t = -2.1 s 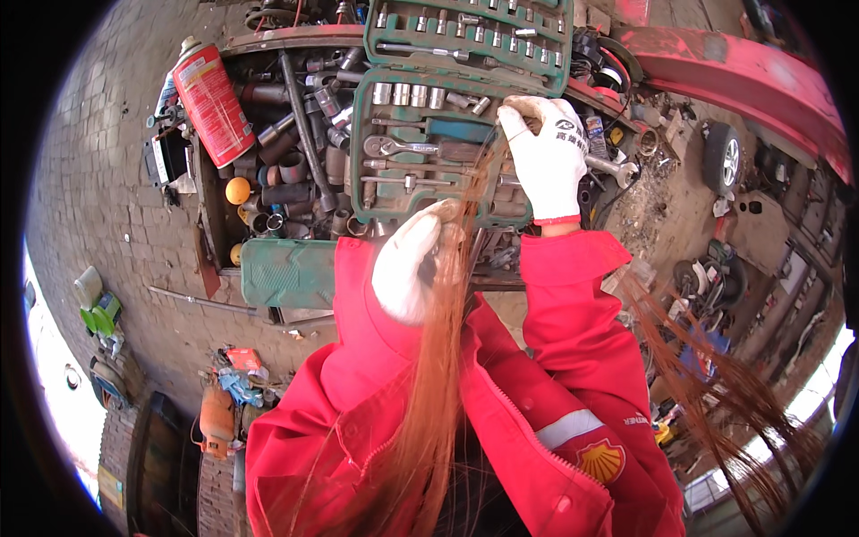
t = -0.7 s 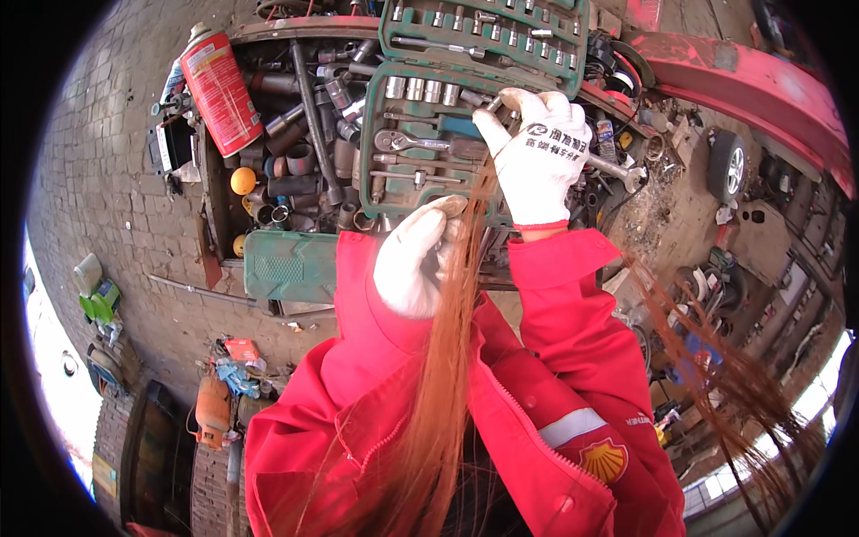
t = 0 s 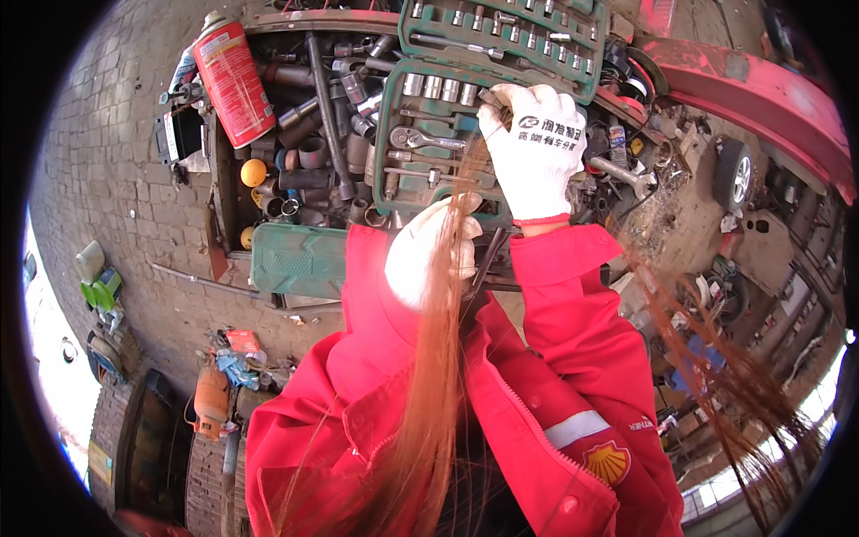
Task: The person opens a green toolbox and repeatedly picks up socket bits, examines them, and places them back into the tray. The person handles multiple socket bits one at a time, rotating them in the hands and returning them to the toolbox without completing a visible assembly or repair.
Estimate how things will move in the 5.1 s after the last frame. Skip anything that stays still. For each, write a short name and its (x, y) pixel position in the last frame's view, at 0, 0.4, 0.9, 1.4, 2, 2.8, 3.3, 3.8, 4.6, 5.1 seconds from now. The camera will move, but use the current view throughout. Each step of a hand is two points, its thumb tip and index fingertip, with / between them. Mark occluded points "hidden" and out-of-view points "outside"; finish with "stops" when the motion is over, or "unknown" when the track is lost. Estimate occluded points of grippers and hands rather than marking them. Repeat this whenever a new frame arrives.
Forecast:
short chrome socket: (487, 95) (497, 98) (497, 98) (496, 98) (508, 102) (525, 107) (524, 110) (512, 107) stops
left hand: (443, 211)/(466, 199) (431, 198)/(456, 182) (436, 204)/(462, 183) (438, 204)/(460, 185) (424, 196)/(460, 182) (455, 202)/(466, 183) (437, 194)/(443, 175) (440, 202)/(449, 180) (436, 205)/(446, 184) unknown
right hand: (492, 110)/(504, 97) (493, 155)/(505, 140) (517, 130)/(523, 113) (496, 116)/(517, 97) (475, 90)/(493, 89) (480, 242)/(476, 199) (519, 127)/(535, 105) (519, 122)/(526, 104) (514, 120)/(520, 101) (507, 114)/(526, 99)

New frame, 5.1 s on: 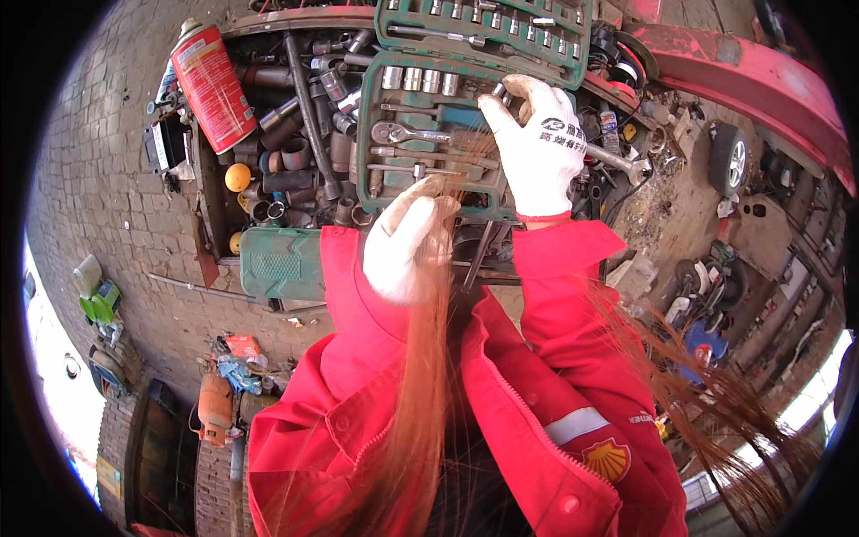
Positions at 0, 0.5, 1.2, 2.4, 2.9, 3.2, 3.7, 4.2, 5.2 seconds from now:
short chrome socket: (498, 90) (494, 92) (494, 92) (494, 92) (494, 92) (494, 92) (494, 92) (495, 93) (470, 176)
right hand: (492, 103)/(512, 87) (525, 109)/(536, 94) (524, 107)/(544, 113) (512, 110)/(511, 86) (499, 98)/(518, 99) (488, 91)/(508, 100) (525, 82)/(539, 90) (504, 95)/(520, 90) (484, 167)/(456, 177)

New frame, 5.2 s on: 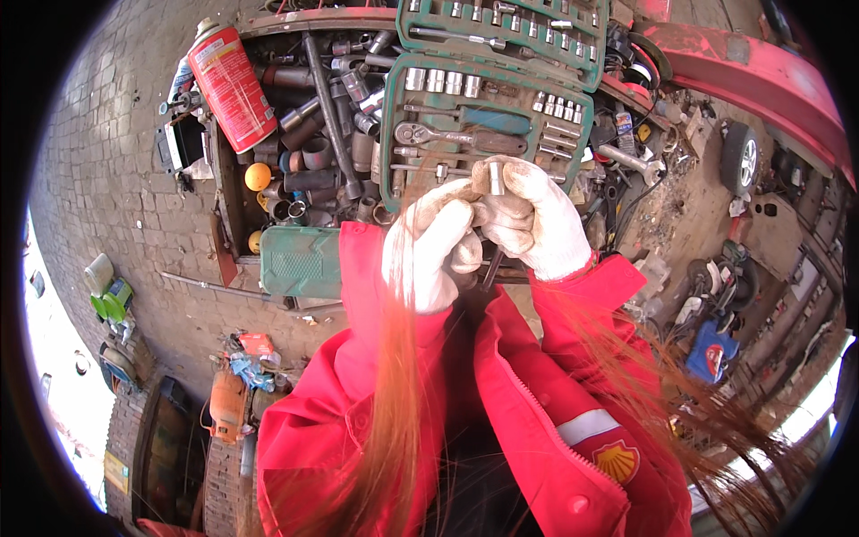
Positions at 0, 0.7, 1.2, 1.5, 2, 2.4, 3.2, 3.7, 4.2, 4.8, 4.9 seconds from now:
short chrome socket: (495, 177) (487, 217) (478, 219) (496, 209) (496, 214) (498, 240) (482, 212) (474, 207) (487, 225) (494, 237) (494, 238)
left hand: (455, 203)/(471, 184) (454, 224)/(477, 206) (467, 224)/(482, 194) (479, 230)/(481, 196) (473, 222)/(487, 197) (480, 237)/(505, 207) (467, 216)/(492, 213) (448, 204)/(486, 209) (461, 215)/(491, 222) (497, 255)/(499, 224) (495, 256)/(499, 222)
right hand: (508, 169)/(480, 178) (481, 238)/(469, 204) (491, 237)/(485, 202) (509, 208)/(493, 191) (504, 228)/(494, 201) (499, 261)/(494, 223) (499, 224)/(480, 184) (487, 224)/(473, 186) (493, 243)/(485, 203) (505, 251)/(489, 213) (507, 252)/(488, 214)

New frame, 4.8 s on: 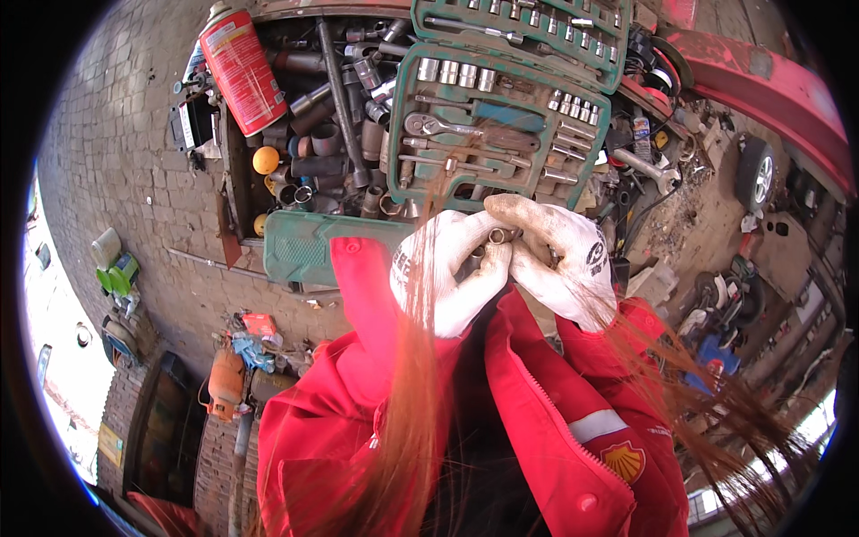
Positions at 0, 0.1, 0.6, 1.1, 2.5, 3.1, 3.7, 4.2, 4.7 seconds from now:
short chrome socket: (498, 236) (499, 237) (494, 233) (488, 224) (531, 91) stops
short chrome socket: hidden hidden hidden hidden hidden hidden hidden (492, 213) (509, 215)
bunch of dark sockets: hidden hidden hidden hidden (458, 257) (471, 255) (481, 258) (473, 251) (474, 256)
left hand: (500, 255)/(505, 222) (499, 255)/(505, 221) (495, 252)/(499, 224) (478, 235)/(482, 232) (425, 183)/(470, 178) (441, 210)/(484, 164) (474, 222)/(489, 176) (427, 178)/(495, 178) (449, 198)/(500, 193)
right hand: (509, 250)/(495, 211) (512, 251)/(495, 212) (506, 247)/(491, 206) (502, 252)/(490, 209) (542, 114)/(549, 85) (501, 239)/(499, 193) (496, 238)/(484, 199) (504, 237)/(493, 194) (511, 238)/(507, 193)

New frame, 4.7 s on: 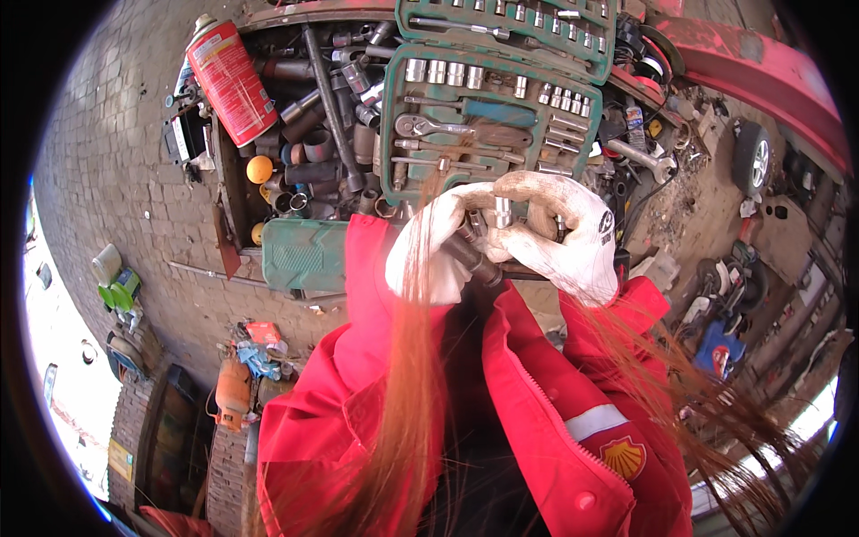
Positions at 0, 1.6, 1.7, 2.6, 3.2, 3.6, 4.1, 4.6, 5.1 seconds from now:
short chrome socket: (503, 212) (506, 83) stops
small chrome socket: hidden hidden hidden (468, 220) (484, 211) (492, 210) (488, 214) (489, 220) (490, 222)
bunch of dark sockets: (471, 255) (450, 254) (450, 255) (465, 255) (465, 252) (474, 274) (474, 273) (476, 274) (469, 268)
left hand: (443, 198)/(494, 191) (424, 197)/(460, 171) (425, 197)/(459, 170) (413, 177)/(490, 172) (442, 181)/(493, 173) (466, 197)/(503, 205) (461, 202)/(500, 200) (466, 213)/(503, 194) (468, 209)/(498, 194)
right hand: (507, 235)/(500, 190) (519, 102)/(523, 70) (522, 104)/(525, 71) (482, 238)/(465, 207) (489, 230)/(485, 193) (491, 237)/(497, 185) (496, 241)/(493, 191) (491, 246)/(489, 196) (496, 245)/(489, 199)

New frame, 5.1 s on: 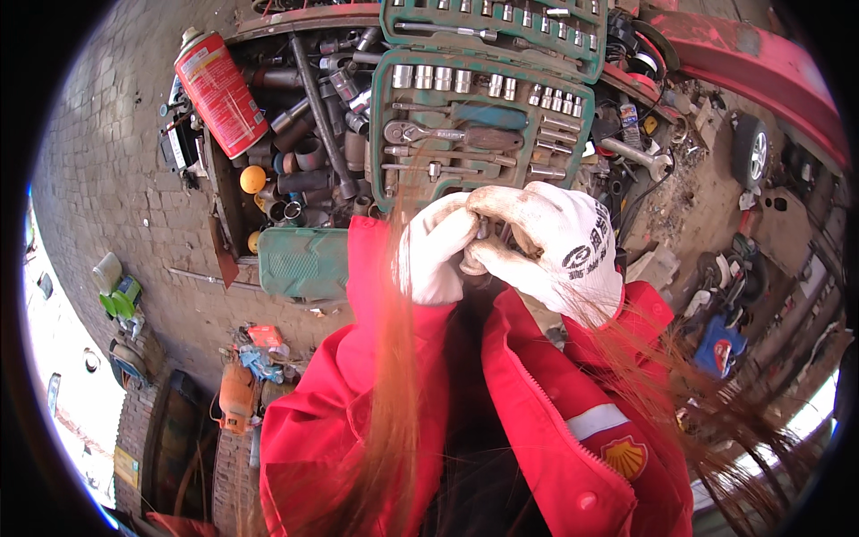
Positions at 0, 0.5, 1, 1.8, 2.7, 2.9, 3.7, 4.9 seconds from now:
small chrome socket: (481, 228) (510, 163) (479, 196) (467, 211) (475, 214) (478, 218) (399, 252) hidden
left hand: (458, 216)/(489, 199) (456, 206)/(463, 195) (457, 207)/(472, 191) (456, 209)/(472, 201) (456, 213)/(483, 208) (458, 216)/(486, 209) (379, 244)/(416, 238) (355, 216)/(388, 195)
right hand: (487, 251)/(479, 205) (509, 188)/(515, 143) (483, 216)/(483, 171) (521, 179)/(526, 143) (487, 238)/(479, 181) (482, 244)/(476, 192) (404, 281)/(392, 228) (221, 143)/(211, 114)

